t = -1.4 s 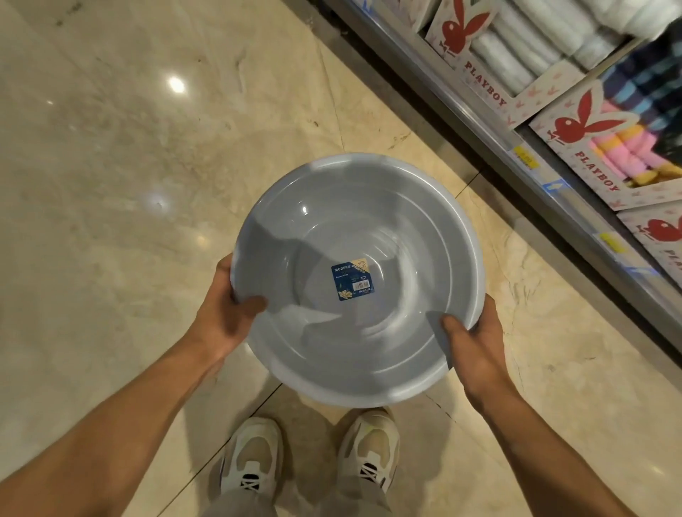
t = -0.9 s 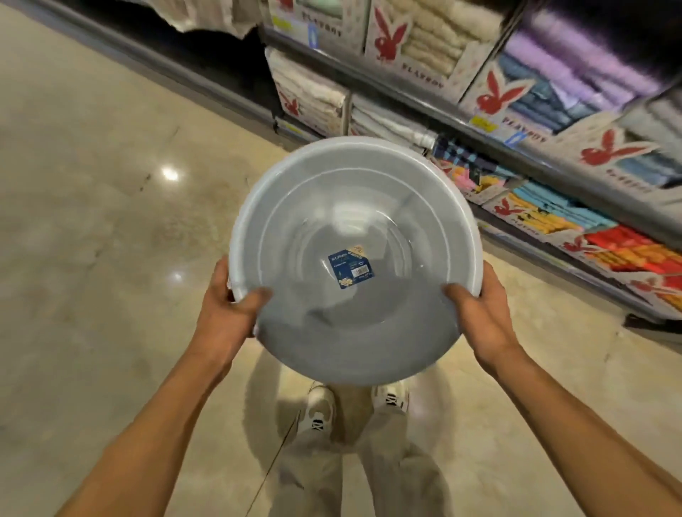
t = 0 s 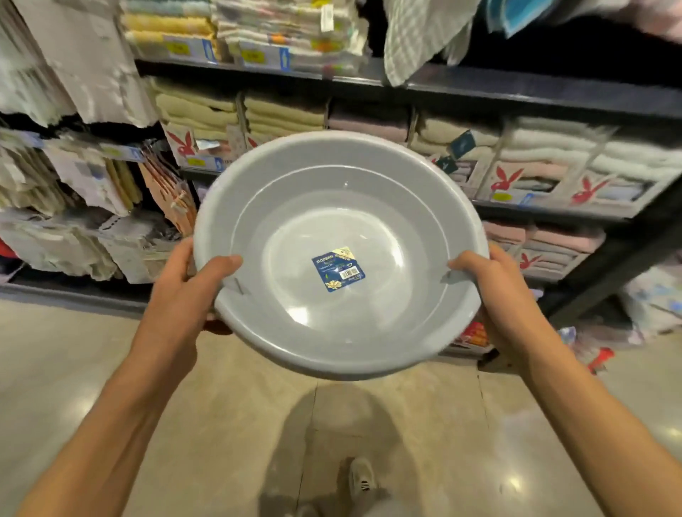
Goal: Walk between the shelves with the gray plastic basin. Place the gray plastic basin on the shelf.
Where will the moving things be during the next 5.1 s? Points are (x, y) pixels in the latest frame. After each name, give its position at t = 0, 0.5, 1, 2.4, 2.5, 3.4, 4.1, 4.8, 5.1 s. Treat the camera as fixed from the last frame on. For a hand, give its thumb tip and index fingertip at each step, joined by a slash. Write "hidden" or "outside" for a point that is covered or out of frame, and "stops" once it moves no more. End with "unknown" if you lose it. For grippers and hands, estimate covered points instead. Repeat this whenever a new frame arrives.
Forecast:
stack of plastic basins, gray on top: (341, 256) outside hidden hidden hidden hidden hidden hidden hidden
left hand: (236, 257)/(230, 235) (564, 317)/(547, 289) unknown
right hand: (449, 266)/(446, 245) outside unknown

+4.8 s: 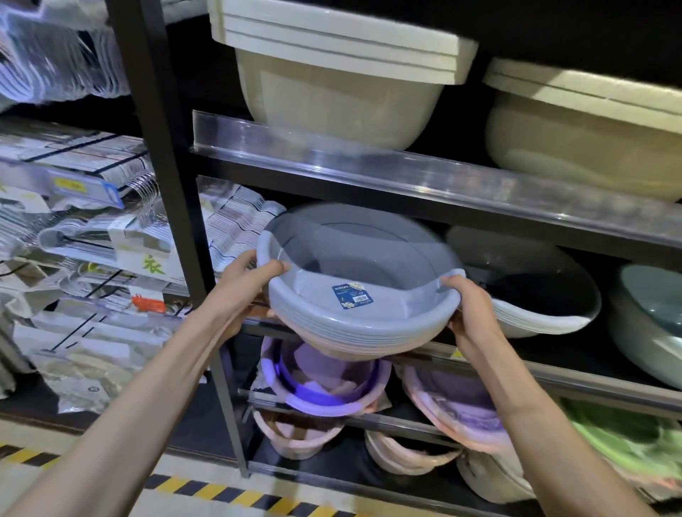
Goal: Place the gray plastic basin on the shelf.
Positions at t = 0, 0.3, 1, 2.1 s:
stack of plastic basins, gray on top: (360, 281) (359, 275) (355, 262) (355, 266)
left hand: (286, 266)/(280, 262) (290, 254)/(283, 255) (292, 236)/(283, 245) (311, 279)/(281, 252)
right hand: (441, 279)/(442, 283) (437, 269)/(430, 274) (425, 253)/(422, 250) (401, 294)/(414, 282)

